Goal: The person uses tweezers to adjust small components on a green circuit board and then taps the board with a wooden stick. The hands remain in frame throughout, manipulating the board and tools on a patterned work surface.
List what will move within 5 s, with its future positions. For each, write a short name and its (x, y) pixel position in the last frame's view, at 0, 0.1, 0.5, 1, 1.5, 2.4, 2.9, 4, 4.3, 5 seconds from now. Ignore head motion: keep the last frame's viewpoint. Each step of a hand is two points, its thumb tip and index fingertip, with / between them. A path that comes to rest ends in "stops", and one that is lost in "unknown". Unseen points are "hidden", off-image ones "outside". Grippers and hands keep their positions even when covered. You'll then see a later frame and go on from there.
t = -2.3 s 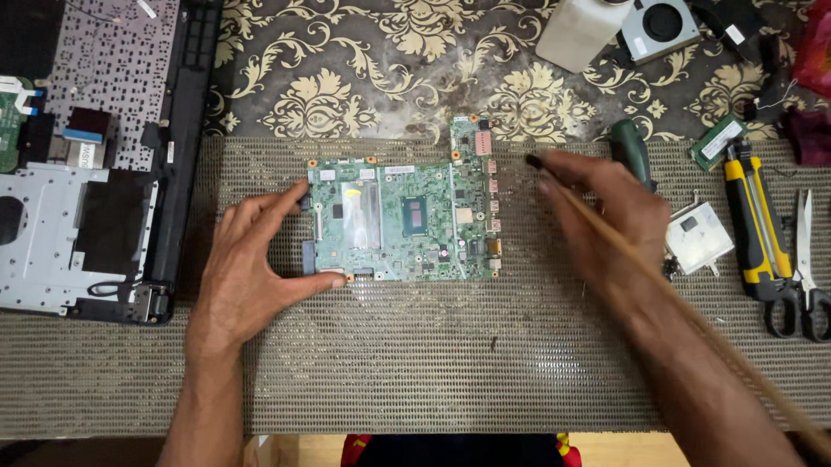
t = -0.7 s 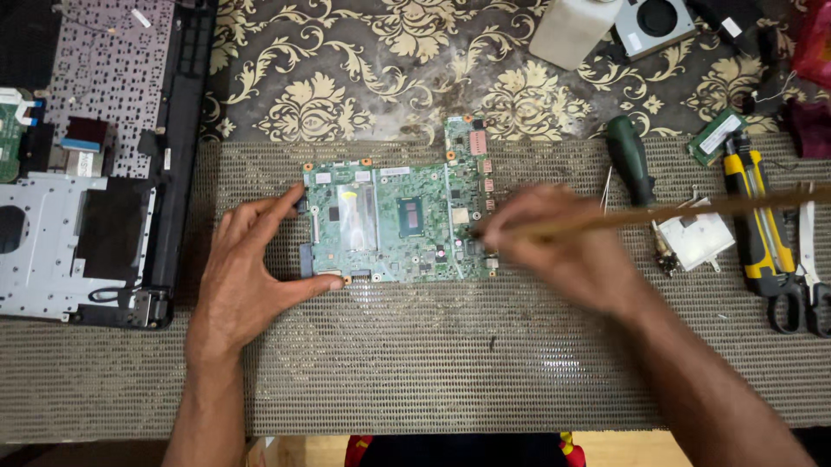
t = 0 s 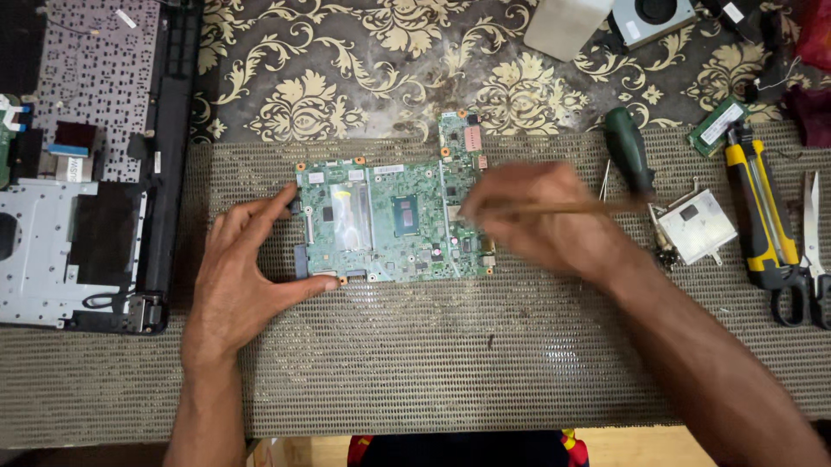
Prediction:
long wooden-handled brush: (597, 208) (647, 231) (648, 195) (560, 319) (511, 337) (530, 323) (541, 328) (490, 324) (474, 341) (680, 174)
right hand: (521, 170)/(488, 211) (496, 154)/(488, 158) (533, 191)/(530, 172) (478, 216)/(466, 203) (462, 220)/(465, 215) (474, 230)/(464, 213) (493, 223)/(463, 209) (472, 222)/(462, 207) (486, 234)/(469, 222) (542, 200)/(533, 192)

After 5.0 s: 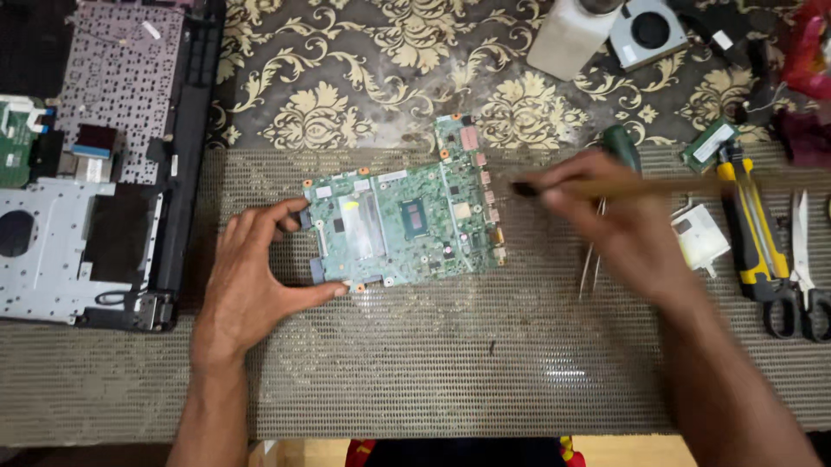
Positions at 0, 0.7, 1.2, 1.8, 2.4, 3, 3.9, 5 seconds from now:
long wooden-handled brush: (675, 185) (755, 132) (734, 152) stops
metal tweezers: (591, 259) (591, 259) (591, 259) (623, 228) (656, 195) (552, 186) stops
left hand: (340, 294)/(305, 206) (340, 290)/(300, 187) stops
right hand: (545, 212)/(537, 204) (688, 207)/(690, 215) (655, 217)/(687, 186) (635, 246)/(627, 223) (603, 208)/(610, 188) (499, 212)/(493, 203) (500, 204)/(496, 198) (498, 204)/(495, 197)

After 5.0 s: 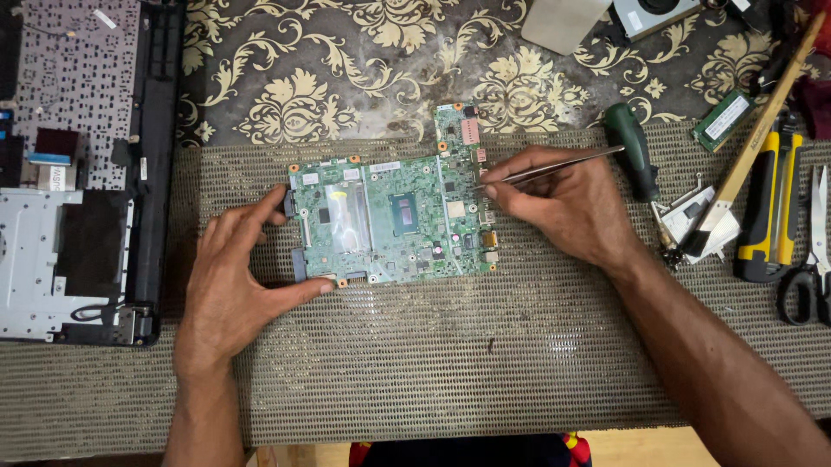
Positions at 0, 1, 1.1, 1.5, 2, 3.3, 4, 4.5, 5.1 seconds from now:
metal tweezers: (548, 169) (545, 171) (546, 171) (547, 169) (560, 177) (556, 195) (554, 197) (546, 205) (545, 200)
right hand: (489, 194)/(486, 187) (486, 196)/(484, 188) (485, 195)/(484, 189) (487, 196)/(484, 189) (499, 207)/(494, 192) (493, 217)/(491, 203) (492, 217)/(490, 202) (485, 232)/(480, 217) (483, 231)/(479, 215)

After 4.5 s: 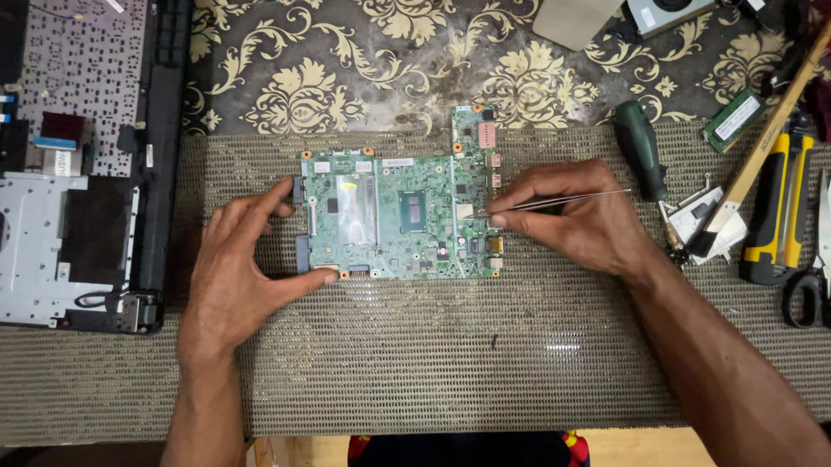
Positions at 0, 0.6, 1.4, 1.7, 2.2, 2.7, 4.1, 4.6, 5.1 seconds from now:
metal tweezers: (556, 200) (555, 194) (575, 190) (569, 194) (575, 192) (570, 189) (595, 181) (578, 195) (548, 201)
left hand: (330, 279)/(288, 181) (330, 280)/(287, 181) (331, 279)/(289, 181) (330, 278)/(288, 181) (331, 279)/(289, 181) (332, 279)/(288, 180) (337, 295)/(294, 171) (364, 320)/(290, 222) (361, 320)/(291, 223)
right hand: (494, 226)/(490, 210) (492, 224)/(488, 209) (512, 209)/(511, 200) (504, 216)/(502, 201) (508, 222)/(508, 211) (505, 212)/(505, 204) (538, 186)/(533, 166) (529, 208)/(527, 171) (499, 208)/(496, 187)

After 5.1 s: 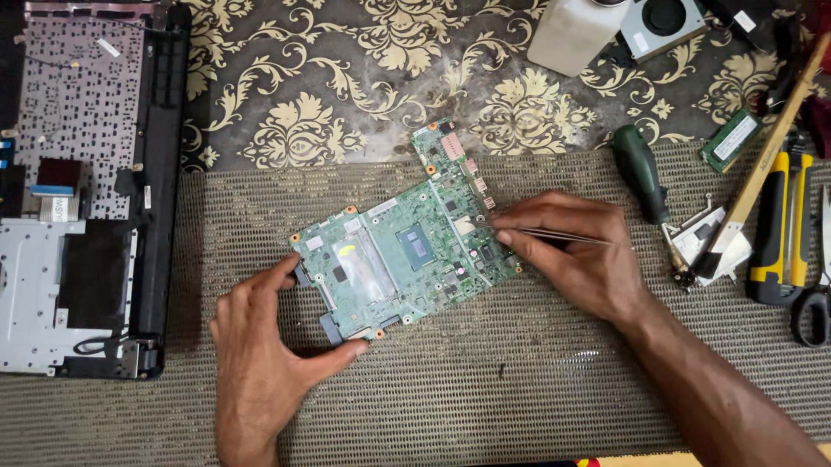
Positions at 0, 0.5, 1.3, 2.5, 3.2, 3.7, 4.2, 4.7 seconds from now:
metal tweezers: (551, 233) (551, 231) (619, 221) (598, 214) (586, 212) (588, 196) (586, 200) (583, 180)
right hand: (501, 240)/(497, 220) (503, 240)/(498, 222) (560, 229)/(555, 208) (539, 226)/(534, 206) (532, 222)/(522, 212) (546, 213)/(527, 212) (546, 215)/(524, 227) (556, 192)/(532, 216)

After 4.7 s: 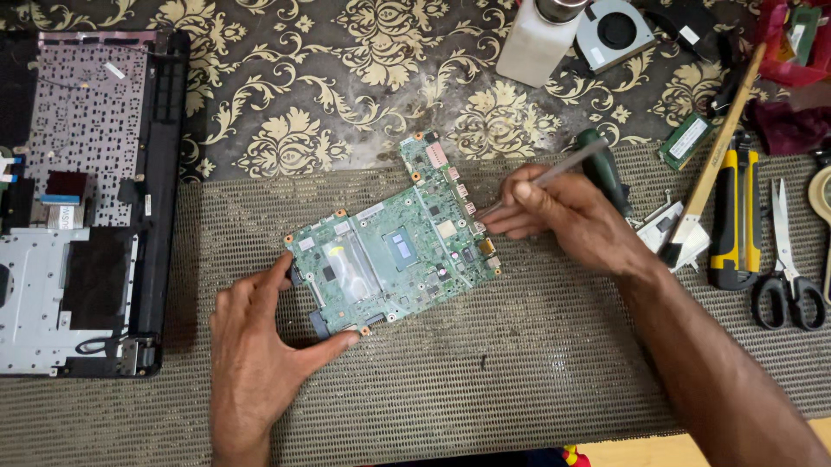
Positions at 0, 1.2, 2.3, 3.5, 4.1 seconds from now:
green circuit board: (388, 257) (387, 255) (389, 253) (384, 238) (384, 239)
metal tweezers: (544, 178) (542, 177) (556, 173) (557, 232) (559, 229)
left hand: (353, 343)/(284, 253) (352, 341)/(283, 253) (349, 337)/(278, 241) (331, 311)/(297, 233) (330, 313)/(299, 235)
right hand: (520, 190)/(502, 213) (522, 184)/(493, 198) (504, 197)/(506, 188) (500, 247)/(496, 232) (499, 244)/(498, 234)

